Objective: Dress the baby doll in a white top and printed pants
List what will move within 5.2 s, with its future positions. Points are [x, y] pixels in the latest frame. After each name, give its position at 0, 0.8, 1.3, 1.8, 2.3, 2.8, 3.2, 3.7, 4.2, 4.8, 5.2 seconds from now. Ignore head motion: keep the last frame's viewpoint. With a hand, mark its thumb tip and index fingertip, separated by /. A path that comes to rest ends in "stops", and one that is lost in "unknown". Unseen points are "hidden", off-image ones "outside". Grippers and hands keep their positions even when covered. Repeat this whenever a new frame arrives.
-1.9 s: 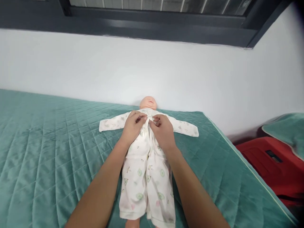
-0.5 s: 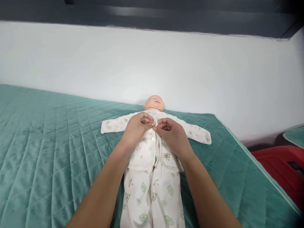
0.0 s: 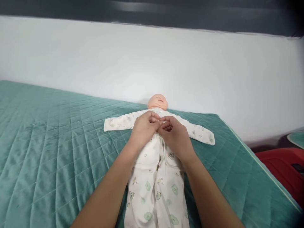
left hand: [161, 122]/[161, 120] [156, 124]/[157, 121] [159, 141]/[159, 140] [161, 139]/[159, 140] [161, 141]/[157, 141] [160, 142]/[159, 142] [160, 142]/[159, 139] [159, 143]/[156, 137] [158, 144]/[155, 134] [154, 144]/[153, 135] [154, 145]/[154, 135]
right hand: [158, 127]/[159, 121] [158, 130]/[163, 121] [165, 143]/[165, 143] [165, 141]/[163, 137] [158, 145]/[160, 139] [156, 147]/[160, 139] [156, 148]/[160, 140] [156, 148]/[157, 140] stops

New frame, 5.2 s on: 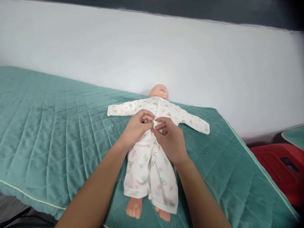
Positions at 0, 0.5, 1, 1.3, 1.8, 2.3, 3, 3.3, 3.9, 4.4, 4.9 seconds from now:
left hand: [153, 125]/[154, 117] [152, 124]/[152, 118] [146, 118]/[148, 115] [148, 121]/[156, 120] [156, 123]/[162, 119] [157, 125]/[160, 123] [162, 119]/[162, 105] [160, 116]/[161, 105] [160, 118]/[161, 105] [152, 117]/[155, 113] [154, 116]/[156, 108]
right hand: [155, 130]/[155, 122] [154, 129]/[154, 120] [164, 123]/[164, 120] [168, 122]/[170, 116] [157, 128]/[164, 111] [159, 130]/[163, 111] [158, 128]/[164, 111] [158, 124]/[163, 108] [160, 122]/[159, 113] [165, 122]/[164, 115] [163, 125]/[163, 114]

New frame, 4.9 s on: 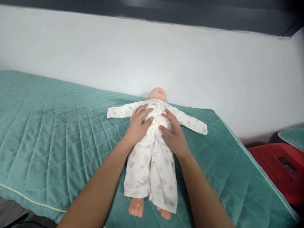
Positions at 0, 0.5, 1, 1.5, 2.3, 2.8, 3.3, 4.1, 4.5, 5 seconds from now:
white printed baby top: [156, 118] [155, 120] [156, 122] [156, 122] [156, 122] [155, 122] [155, 121] [156, 121] [156, 123] [155, 129]
left hand: [152, 118]/[154, 110] [136, 111]/[136, 105] [112, 116]/[110, 107] [109, 115]/[111, 107] [103, 115]/[107, 107] [103, 116]/[110, 107] [104, 114]/[110, 107] [103, 115]/[109, 107] [102, 118]/[108, 110] [121, 190]/[128, 176]
right hand: [161, 126]/[162, 115] [173, 119]/[175, 112] [192, 127]/[197, 121] [205, 130]/[201, 124] [207, 132]/[203, 124] [208, 135]/[202, 124] [205, 135]/[202, 122] [205, 133]/[205, 123] [207, 136]/[208, 126] [176, 212]/[175, 189]

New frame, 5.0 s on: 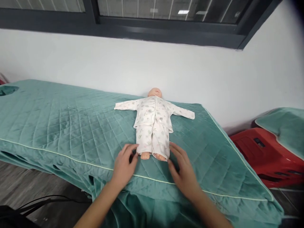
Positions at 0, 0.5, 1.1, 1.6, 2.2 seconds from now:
left hand: [135, 152]/[138, 144] [138, 152]/[138, 153] [146, 162]/[150, 151] [154, 153]/[155, 153] [155, 154]/[157, 152]
right hand: [170, 159]/[168, 146] [153, 152]/[150, 150] [166, 161]/[164, 149] [166, 155]/[165, 156] [169, 156]/[166, 157]

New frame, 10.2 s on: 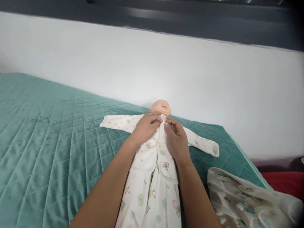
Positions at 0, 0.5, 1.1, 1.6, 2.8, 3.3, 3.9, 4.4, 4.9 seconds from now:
left hand: [159, 122]/[164, 125] [161, 127]/[163, 128] [160, 127]/[164, 127] [164, 129]/[163, 129] [158, 143]/[156, 146] [161, 147]/[158, 146] [152, 138]/[152, 131] [139, 126]/[135, 129] [122, 121]/[120, 117]
right hand: [166, 125]/[166, 122] [170, 129]/[165, 127] [171, 130]/[165, 128] [171, 130]/[164, 128] [162, 145]/[166, 130] [162, 145]/[165, 130] [158, 142]/[165, 140] [159, 138]/[162, 138] [162, 137]/[163, 137]

